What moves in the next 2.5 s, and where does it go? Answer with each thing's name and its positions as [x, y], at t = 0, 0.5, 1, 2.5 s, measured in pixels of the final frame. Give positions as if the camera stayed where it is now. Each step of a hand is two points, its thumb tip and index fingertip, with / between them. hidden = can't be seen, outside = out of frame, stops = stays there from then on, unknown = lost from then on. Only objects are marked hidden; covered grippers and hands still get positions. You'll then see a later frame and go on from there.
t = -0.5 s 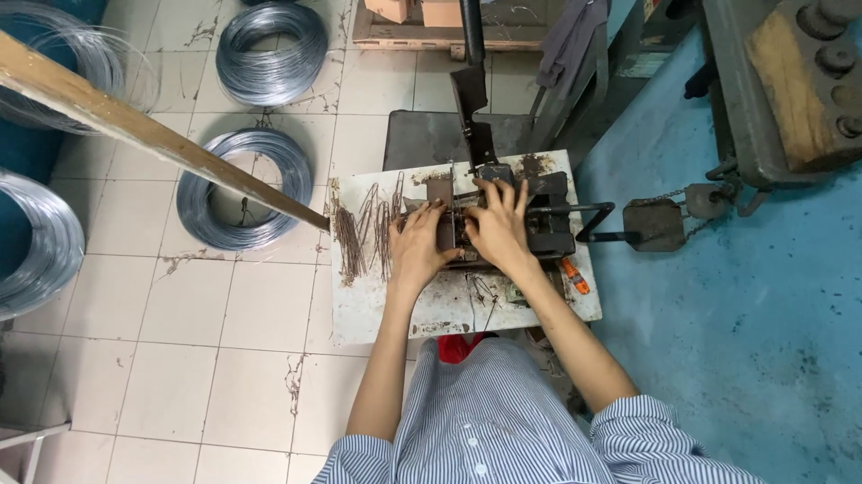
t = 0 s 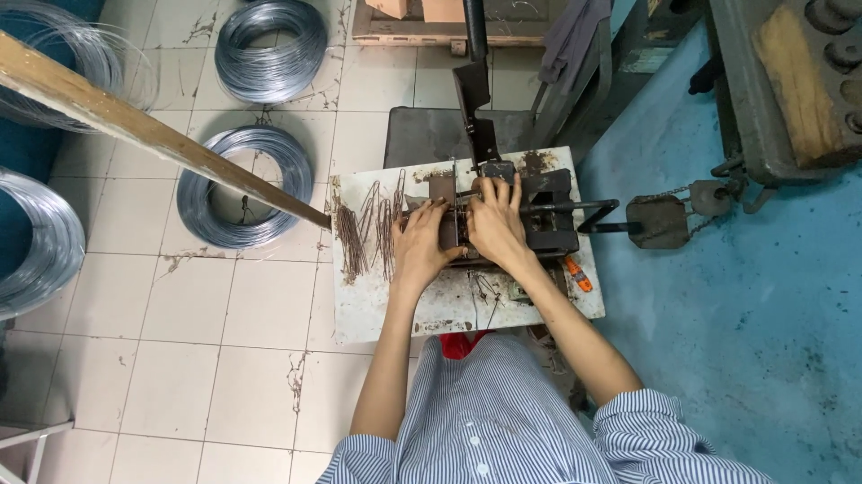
left hand: [464, 254]/[447, 207] [464, 253]/[447, 207] [463, 253]/[445, 184] [395, 282]/[382, 277]
right hand: [469, 217]/[473, 212] [474, 217]/[474, 211] [473, 225]/[468, 210] [394, 289]/[383, 268]

